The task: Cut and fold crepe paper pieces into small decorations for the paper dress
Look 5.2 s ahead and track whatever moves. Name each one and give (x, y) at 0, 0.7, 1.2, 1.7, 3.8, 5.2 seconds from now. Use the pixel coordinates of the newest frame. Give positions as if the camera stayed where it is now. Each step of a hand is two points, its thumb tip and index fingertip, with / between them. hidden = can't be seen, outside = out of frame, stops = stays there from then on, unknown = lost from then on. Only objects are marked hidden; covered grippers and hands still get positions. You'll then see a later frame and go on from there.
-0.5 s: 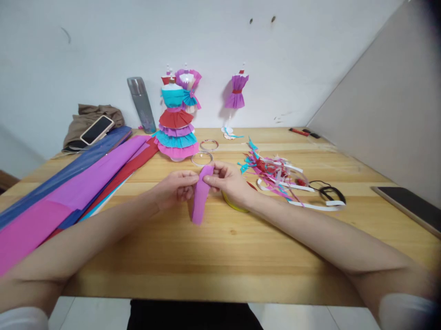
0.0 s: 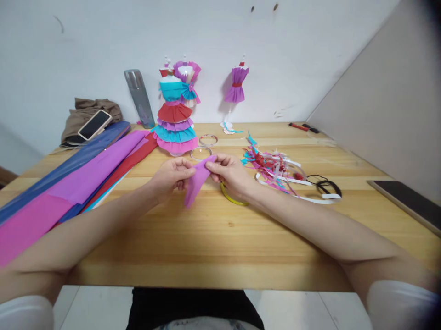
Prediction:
purple crepe paper piece: (198, 179) (196, 181) (197, 182) (196, 182) (199, 178) (196, 170)
left hand: (202, 170)/(193, 171) (201, 173)/(198, 170) (198, 168)/(200, 171) (200, 168)/(199, 168) (201, 174)/(200, 176) (194, 162)/(187, 167)
right hand: (201, 165)/(206, 167) (200, 167)/(207, 171) (200, 168)/(206, 168) (197, 176)/(201, 175) (201, 167)/(207, 178) (203, 164)/(206, 169)

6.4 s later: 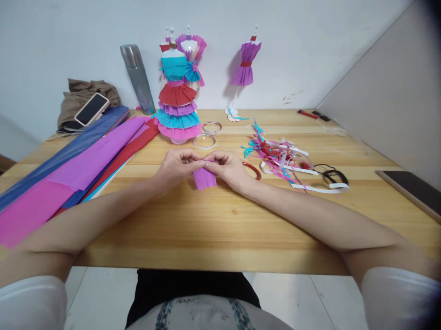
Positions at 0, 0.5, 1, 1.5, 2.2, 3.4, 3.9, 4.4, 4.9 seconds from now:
purple crepe paper piece: (205, 176) (203, 170) (205, 167) (203, 150) (203, 149) (201, 148) (201, 146) (200, 147) (201, 150)
left hand: (209, 163)/(204, 163) (202, 155)/(195, 161) (204, 158)/(198, 161) (201, 153)/(200, 151) (201, 154)/(196, 154) (200, 156)/(195, 156) (201, 158)/(193, 155) (198, 156)/(197, 152) (195, 156)/(197, 155)
right hand: (199, 164)/(203, 167) (204, 156)/(206, 162) (205, 155)/(206, 157) (207, 152)/(209, 154) (207, 155)/(212, 157) (204, 154)/(211, 158) (205, 156)/(211, 155) (202, 158)/(204, 153) (205, 155)/(203, 155)

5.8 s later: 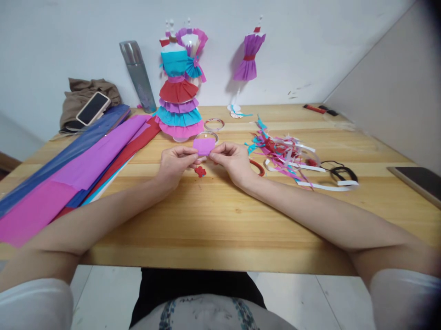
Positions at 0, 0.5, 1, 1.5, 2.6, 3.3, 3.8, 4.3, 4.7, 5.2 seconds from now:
purple crepe paper piece: (204, 147) (204, 147) (203, 149) (202, 151) (204, 153) (206, 150) (204, 150) (207, 154) (203, 153) (202, 157)
left hand: (202, 154)/(197, 153) (203, 155)/(198, 151) (198, 156)/(199, 151) (199, 154)/(200, 152) (201, 158)/(197, 156) (201, 156)/(198, 154) (200, 154)/(196, 152) (205, 157)/(199, 156) (206, 157)/(201, 155) (210, 160)/(204, 157)
right hand: (208, 155)/(213, 156) (207, 155)/(213, 152) (207, 156)/(204, 151) (207, 155)/(204, 153) (207, 157)/(211, 158) (207, 158)/(209, 144) (201, 168)/(204, 142) (202, 161)/(207, 158) (205, 156)/(209, 155) (204, 158)/(209, 158)

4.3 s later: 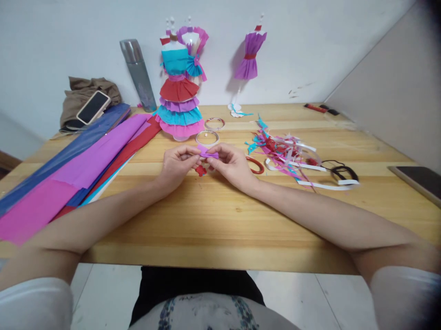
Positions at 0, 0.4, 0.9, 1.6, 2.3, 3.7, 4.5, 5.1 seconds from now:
right hand: (202, 160)/(207, 157) (206, 154)/(210, 154) (205, 157)/(209, 157) (203, 158)/(208, 158) (206, 155)/(212, 157) (208, 157)/(208, 152) (207, 160)/(206, 146) (205, 160)/(208, 158)

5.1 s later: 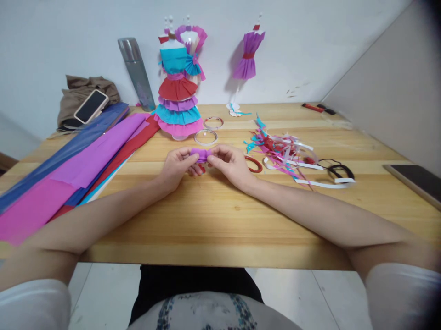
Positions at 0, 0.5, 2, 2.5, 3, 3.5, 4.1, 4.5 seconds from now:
left hand: (205, 155)/(203, 158) (203, 156)/(203, 162) (213, 168)/(208, 169) (211, 169)/(205, 174) (207, 154)/(204, 157) (204, 153)/(200, 157) (203, 152)/(198, 146) (205, 152)/(199, 154)
right hand: (204, 158)/(207, 157) (207, 154)/(211, 161) (207, 152)/(213, 157) (209, 147)/(215, 153) (206, 152)/(213, 155) (205, 153)/(213, 156) (209, 150)/(214, 153) (206, 152)/(210, 154)

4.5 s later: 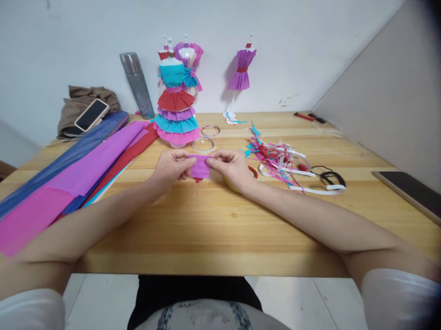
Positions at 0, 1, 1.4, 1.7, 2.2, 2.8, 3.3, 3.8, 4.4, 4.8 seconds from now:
purple crepe paper piece: (200, 166) (201, 153) (201, 150) (202, 152) (201, 151) (200, 160) (200, 152) (209, 168) (212, 173) (206, 181)
left hand: (202, 160)/(197, 162) (200, 155)/(192, 158) (201, 158)/(193, 159) (201, 159)/(192, 160) (199, 160)/(191, 160) (200, 160)/(192, 161) (204, 162)/(193, 163) (201, 177)/(200, 181) (204, 181)/(199, 184) (208, 168)/(202, 168)

